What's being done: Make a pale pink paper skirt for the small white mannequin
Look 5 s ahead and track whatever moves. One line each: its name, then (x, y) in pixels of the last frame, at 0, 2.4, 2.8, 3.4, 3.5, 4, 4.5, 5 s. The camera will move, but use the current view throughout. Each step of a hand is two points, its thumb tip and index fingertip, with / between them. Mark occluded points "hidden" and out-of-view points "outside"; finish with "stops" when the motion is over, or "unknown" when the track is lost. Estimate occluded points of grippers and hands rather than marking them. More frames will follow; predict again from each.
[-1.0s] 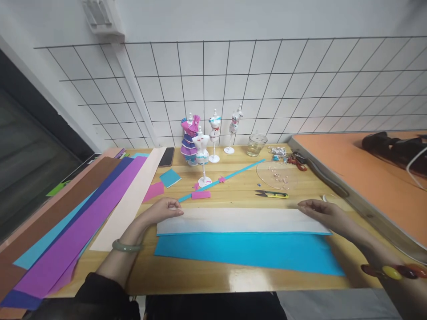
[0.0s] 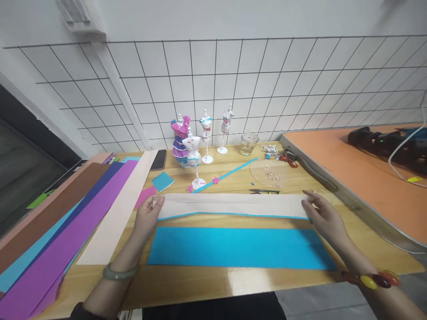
pale pink paper strip with blue edge: (232, 205) (231, 226) (231, 233) (214, 235) (207, 229) (199, 211) (228, 209) (214, 221)
small white mannequin with blue hip band: (193, 156) (193, 156) (193, 156) (193, 156) (193, 156) (196, 157) (184, 144) (181, 139)
black and yellow thread snips: (265, 191) (265, 191) (265, 191) (265, 191) (265, 191) (265, 191) (265, 191) (254, 194)
left hand: (166, 196)/(164, 198) (188, 199)/(190, 202) (191, 199)/(193, 203) (191, 194)/(195, 198) (188, 185)/(192, 190) (202, 170)/(198, 165) (190, 158)/(189, 157) (189, 154)/(186, 156)

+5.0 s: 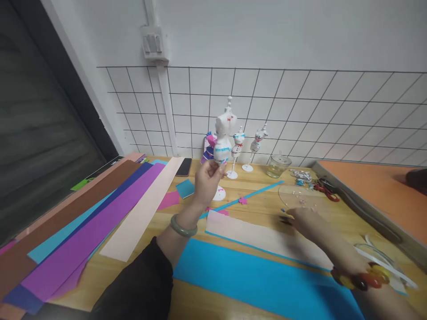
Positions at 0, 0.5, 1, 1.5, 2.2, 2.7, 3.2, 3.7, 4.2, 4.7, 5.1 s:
small white mannequin with blue hip band: (223, 149) (234, 161) (236, 163) (237, 165) (238, 168) (235, 168) (234, 168) (245, 172) (248, 174) stops
black and yellow thread snips: (287, 220) (287, 207) (251, 181) (248, 181) (249, 179) (249, 178) (262, 208) stops
left hand: (227, 165)/(223, 166) (241, 173)/(238, 176) (244, 174)/(239, 179) (244, 176)/(239, 182) (246, 181)/(241, 185) (243, 180)/(238, 184) (243, 178)/(237, 183) (250, 186)/(247, 187) (249, 188)/(246, 192) (248, 188)/(243, 193) (244, 187)/(240, 194)
right hand: (287, 216)/(289, 225) (288, 198)/(280, 201) (248, 186)/(247, 188) (245, 185)/(244, 189) (244, 185)/(242, 186) (246, 181)/(244, 184) (263, 209)/(269, 214) (247, 181)/(244, 192) (249, 183)/(245, 193) (249, 184)/(243, 189) (248, 184)/(243, 192)

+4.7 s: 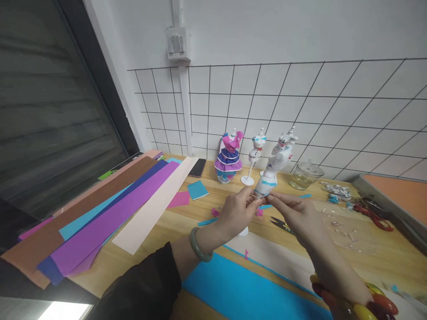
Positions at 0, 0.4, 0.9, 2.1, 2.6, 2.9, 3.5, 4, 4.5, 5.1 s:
right hand: (267, 195)/(260, 199) (266, 195)/(260, 203) (267, 194)/(269, 210) (269, 198)/(280, 215) (265, 197)/(280, 217) (267, 197)/(283, 216) (268, 197)/(280, 214) stops

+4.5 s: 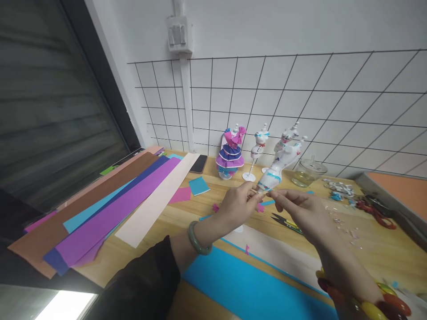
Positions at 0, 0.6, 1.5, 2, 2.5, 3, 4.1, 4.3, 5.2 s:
left hand: (267, 196)/(263, 195) (267, 197)/(264, 196) (265, 199)/(263, 201) (266, 203)/(262, 203) (265, 202)/(261, 204) (265, 201)/(262, 201) stops
right hand: (268, 192)/(282, 212) (268, 192)/(281, 212) (266, 198)/(270, 207) (268, 200)/(272, 211) (269, 198)/(267, 205) stops

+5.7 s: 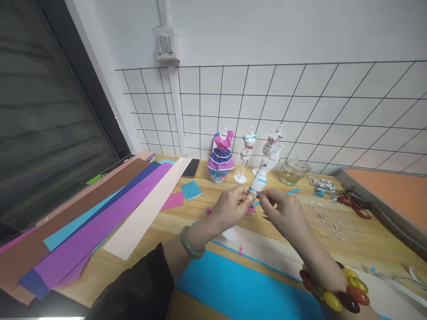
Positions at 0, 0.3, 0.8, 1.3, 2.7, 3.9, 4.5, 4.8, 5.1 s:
right hand: (260, 197)/(257, 205) (259, 193)/(255, 202) (262, 195)/(258, 205) (260, 195)/(258, 204) (262, 193)/(260, 204) (262, 193)/(262, 205) (258, 196)/(258, 196) (260, 197)/(259, 204) (264, 197)/(262, 204)

